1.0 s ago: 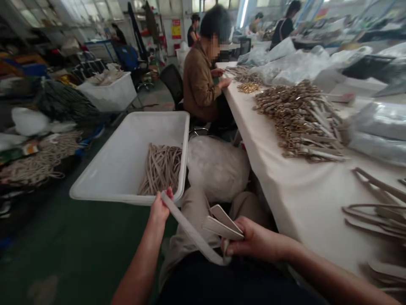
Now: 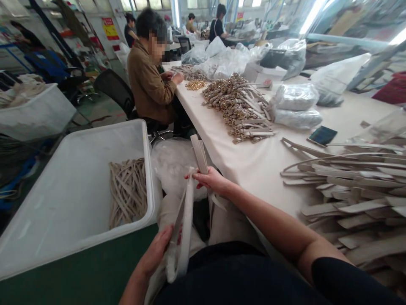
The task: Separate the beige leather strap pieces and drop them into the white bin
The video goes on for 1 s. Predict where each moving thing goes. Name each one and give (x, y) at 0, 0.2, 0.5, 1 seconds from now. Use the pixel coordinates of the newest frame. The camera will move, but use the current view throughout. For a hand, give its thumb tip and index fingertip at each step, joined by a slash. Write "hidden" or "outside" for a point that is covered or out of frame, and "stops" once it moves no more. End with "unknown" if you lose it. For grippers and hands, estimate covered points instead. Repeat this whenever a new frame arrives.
bunch of beige leather straps: (203, 165) (196, 174) (201, 170) (212, 156)
beige leather strap: (180, 241) (182, 220) (177, 225) (181, 226)
clear plastic sleeve: (187, 229) (184, 214) (180, 220) (186, 219)
right hand: (190, 175)/(185, 178) (184, 186)/(184, 189) (186, 183)/(192, 188) (195, 169)/(196, 174)

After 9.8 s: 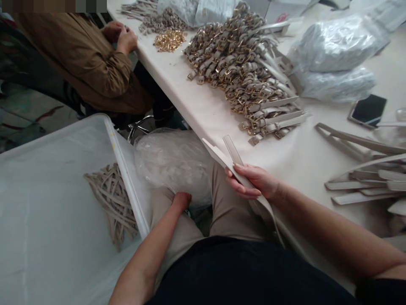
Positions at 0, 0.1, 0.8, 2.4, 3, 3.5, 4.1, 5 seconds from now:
bunch of beige leather straps: (237, 172) (236, 173) (233, 173) (234, 179) (226, 173) (229, 173) (228, 166) (171, 174)
clear plastic sleeve: hidden hidden hidden hidden hidden hidden (140, 169) (120, 144)
right hand: (232, 166)/(229, 177) (231, 166)/(228, 177) (228, 168)/(224, 178) (227, 172)/(222, 183) (225, 170)/(220, 185) (225, 171)/(221, 183) (220, 171)/(212, 176) (161, 196)/(172, 190)

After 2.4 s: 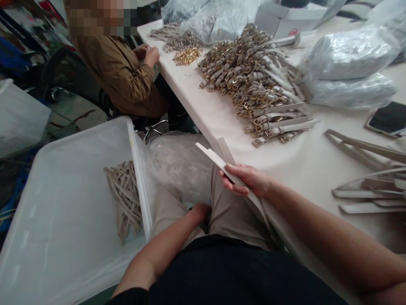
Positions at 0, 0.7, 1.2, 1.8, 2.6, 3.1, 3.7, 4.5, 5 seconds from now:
bunch of beige leather straps: (231, 174) (225, 168) (227, 168) (227, 161) (176, 166) (179, 160) (186, 148) (176, 156) (175, 166)
clear plastic sleeve: hidden hidden hidden (150, 158) (138, 134) (142, 140) (175, 151) (148, 160) (144, 159)
beige leather strap: hidden hidden hidden hidden hidden hidden hidden (166, 154) (163, 166)
right hand: (225, 166)/(220, 177) (223, 165)/(219, 179) (224, 165)/(219, 177) (218, 164)/(212, 171) (165, 183)/(176, 180) (168, 173)/(179, 175) (176, 157)/(184, 160) (171, 160)/(173, 168) (168, 173)/(174, 178)

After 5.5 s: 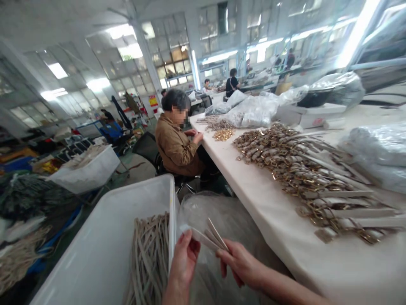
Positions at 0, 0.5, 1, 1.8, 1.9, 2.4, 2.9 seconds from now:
bunch of beige leather straps: (221, 243) (222, 234) (219, 240) (213, 257) (210, 264) (213, 292) (217, 271)
clear plastic sleeve: (185, 229) (192, 228) (187, 229) (138, 236) (76, 233) (161, 283) (194, 292)
beige leather strap: (206, 241) (208, 239) (203, 238) (187, 263) (164, 267) (196, 300) (239, 300)
left hand: (192, 228)/(188, 229) (203, 236)/(198, 234) (206, 239)/(205, 243) (157, 256)/(154, 251) (141, 264)/(137, 260) (179, 291)/(176, 294) (177, 287)/(175, 294)
right hand: (215, 251)/(217, 256) (219, 252)/(215, 246) (218, 254)/(210, 244) (210, 277)/(199, 257) (210, 283)/(197, 262) outside (219, 285)/(214, 303)

